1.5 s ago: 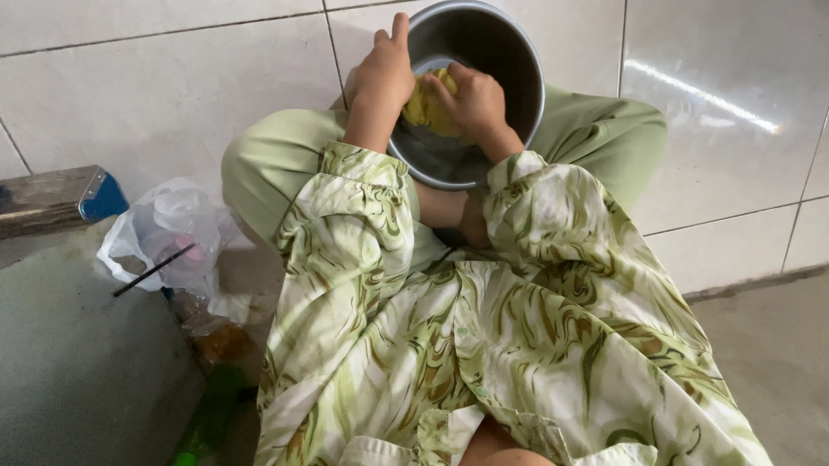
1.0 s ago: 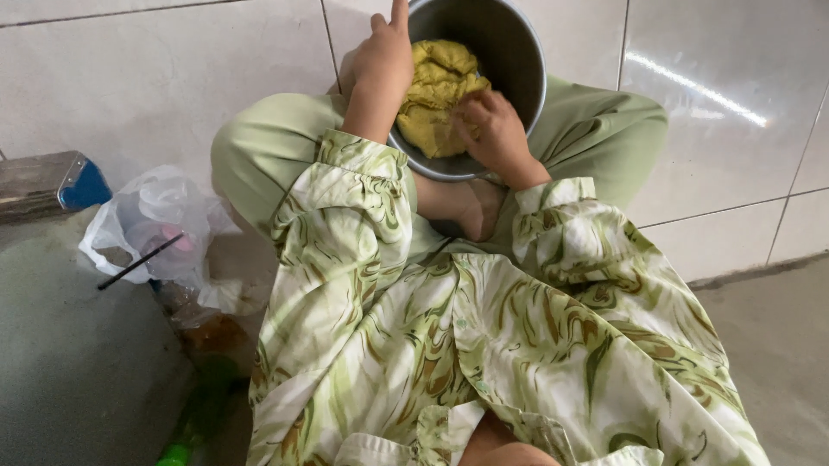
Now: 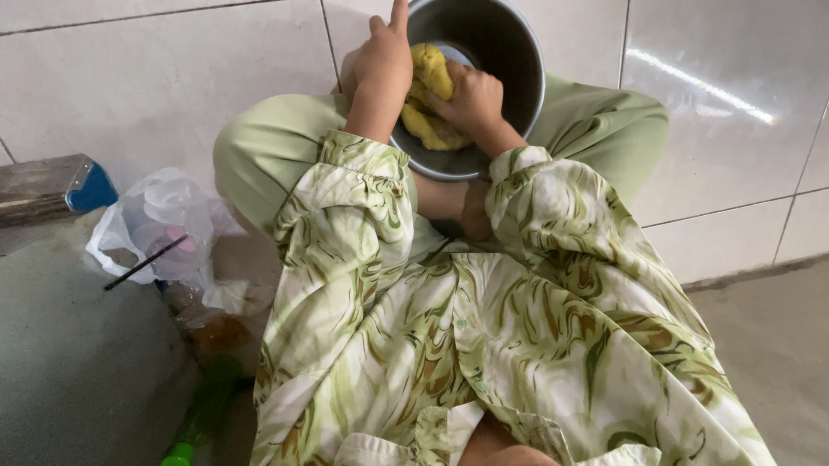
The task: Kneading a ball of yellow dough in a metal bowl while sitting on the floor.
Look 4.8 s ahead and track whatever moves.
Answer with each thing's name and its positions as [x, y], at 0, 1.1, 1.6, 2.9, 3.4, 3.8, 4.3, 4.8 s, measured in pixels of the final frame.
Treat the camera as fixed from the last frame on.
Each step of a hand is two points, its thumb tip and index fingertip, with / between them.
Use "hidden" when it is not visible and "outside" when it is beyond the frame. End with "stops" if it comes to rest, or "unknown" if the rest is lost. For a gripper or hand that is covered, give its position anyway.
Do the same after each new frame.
yellow dough: [431, 98] [439, 84] [463, 82] [469, 87] [459, 102] [474, 99] [467, 102] [495, 81]
left hand: [389, 58]/outside [395, 54]/[405, 4] [438, 59]/[456, 16] [485, 103]/[487, 70] [511, 65]/[506, 61] [489, 98]/[472, 61] [481, 107]/[468, 85] [488, 101]/[483, 73]
right hand: [434, 92]/[452, 80] [430, 111]/[443, 49] [520, 89]/[514, 72] [519, 79]/[544, 39] [524, 78]/[542, 41] [524, 78]/[544, 40] [522, 80]/[546, 42] [531, 69]/[536, 46]

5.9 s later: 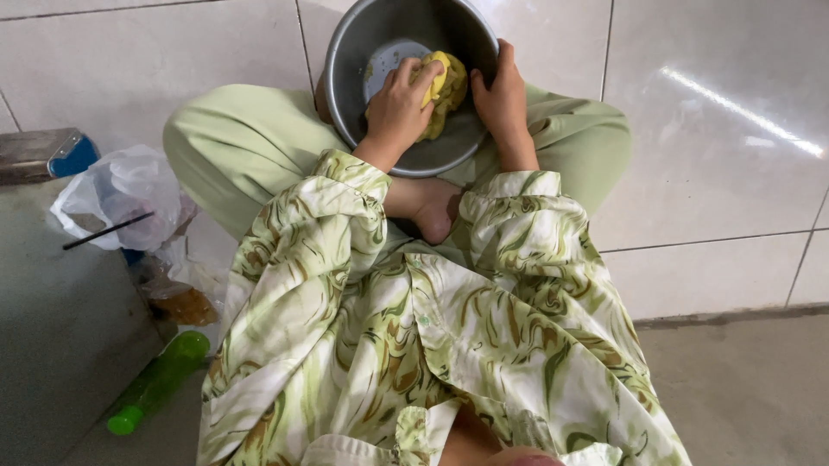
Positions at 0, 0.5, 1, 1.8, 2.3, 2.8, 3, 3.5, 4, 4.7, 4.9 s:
yellow dough: [438, 91] [417, 85] [436, 82] [434, 75] [423, 81] [404, 92] [398, 95] [394, 89] [399, 71] [387, 82] [408, 89]
left hand: [420, 102]/[439, 72] [442, 106]/[457, 63] [448, 99]/[412, 49] [436, 103]/[424, 39] [422, 91]/[420, 46] [385, 48]/[395, 31] [360, 29]/outside [353, 33]/outside [356, 39]/[356, 7] [355, 33]/outside [359, 42]/outside
right hand: [478, 74]/[497, 41] [481, 76]/[504, 40] [482, 74]/[508, 33] [479, 80]/[503, 39] [476, 77]/[497, 36] [456, 116]/[415, 59] [437, 88]/[411, 50] [427, 124]/[431, 75] [392, 81]/[392, 31] [401, 92]/[388, 56] [405, 96]/[391, 63]

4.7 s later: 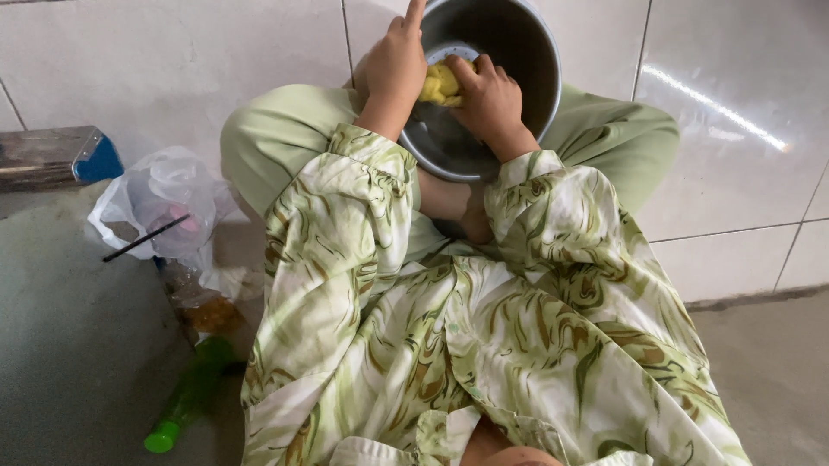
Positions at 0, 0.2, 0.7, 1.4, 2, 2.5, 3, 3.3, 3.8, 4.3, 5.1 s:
yellow dough: [446, 85] [459, 92] [434, 102] [444, 98] [452, 86] [452, 88] [461, 99] [440, 78] [468, 123] [452, 103] [479, 86]
right hand: [457, 95]/[451, 59] [455, 99]/[445, 66] [439, 114]/[427, 77] [469, 123]/[464, 74] [476, 108]/[484, 47] [472, 117]/[493, 67] [443, 101]/[425, 61] [437, 99]/[433, 56] [485, 153]/[488, 90] [463, 78]/[469, 50] [463, 105]/[485, 72]

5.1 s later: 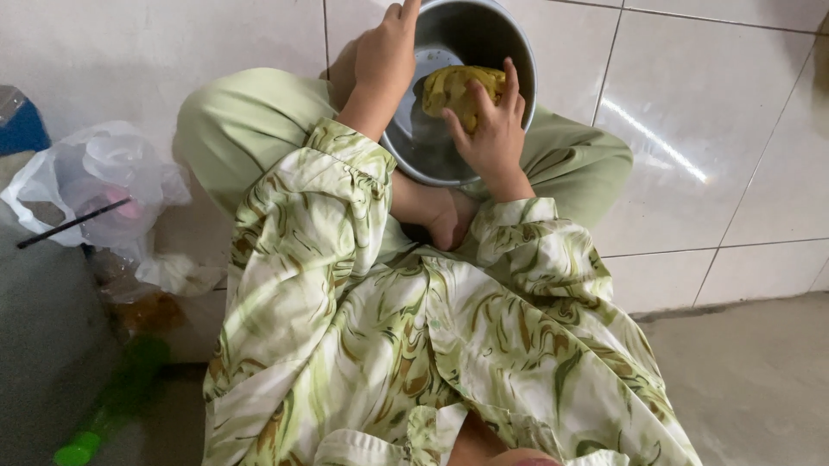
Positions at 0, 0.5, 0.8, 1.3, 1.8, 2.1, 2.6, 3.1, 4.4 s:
yellow dough: [462, 93] [455, 83] [446, 96] [424, 111] [424, 99] [420, 110] [423, 116] [421, 103] [426, 99]
right hand: [445, 109]/[470, 81] [463, 75]/[463, 58] [424, 152]/[410, 115] [415, 133]/[446, 81] [423, 60]/[448, 31] [410, 105]/[423, 63] [409, 133]/[436, 81] [414, 69]/[432, 57] [410, 78]/[423, 39]

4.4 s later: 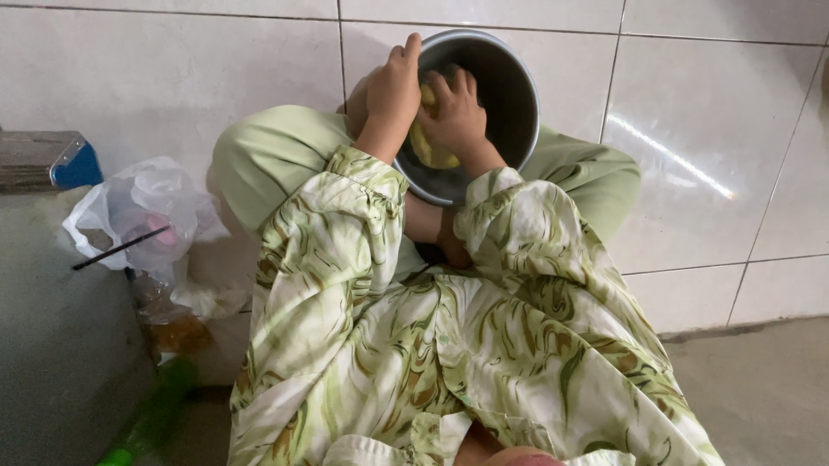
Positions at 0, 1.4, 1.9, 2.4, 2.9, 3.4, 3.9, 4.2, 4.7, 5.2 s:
yellow dough: [434, 127] [461, 103] [446, 133] [446, 119] [451, 109] [446, 111] [446, 116] [450, 122] [440, 121] [435, 132]
right hand: [419, 108]/[430, 74] [449, 137]/[439, 91] [409, 132]/[432, 101] [433, 100]/[458, 79] [427, 154]/[464, 97] [455, 149]/[446, 102] [423, 126]/[442, 79] [427, 130]/[430, 96] [465, 167]/[465, 108] [446, 172]/[443, 114]

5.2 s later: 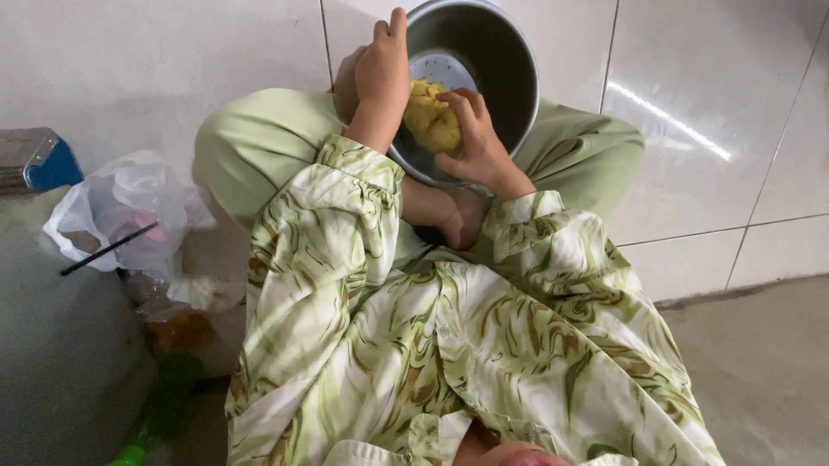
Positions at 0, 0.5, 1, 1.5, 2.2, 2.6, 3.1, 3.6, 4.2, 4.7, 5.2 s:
yellow dough: [431, 116] [429, 116] [447, 116] [447, 115] [438, 95] [439, 99] [436, 76] [444, 89] [446, 80] [439, 82] [446, 92]
left hand: [393, 50]/[395, 19] [391, 53]/[393, 14] [393, 55]/[399, 18] [396, 60]/[402, 13] [397, 53]/[404, 4] [388, 49]/outside [397, 49]/[398, 15] [392, 52]/[398, 6] [391, 54]/[393, 12] [396, 51]/[408, 7] [390, 54]/outside
right hand: [444, 158]/[440, 97] [431, 89]/[436, 87] [467, 60]/[479, 49] [437, 111]/[454, 78] [428, 97]/[444, 50] [448, 120]/[448, 66] [433, 111]/[430, 53] [432, 140]/[449, 66] [435, 99]/[442, 53] [431, 130]/[433, 63] [437, 97]/[462, 51]

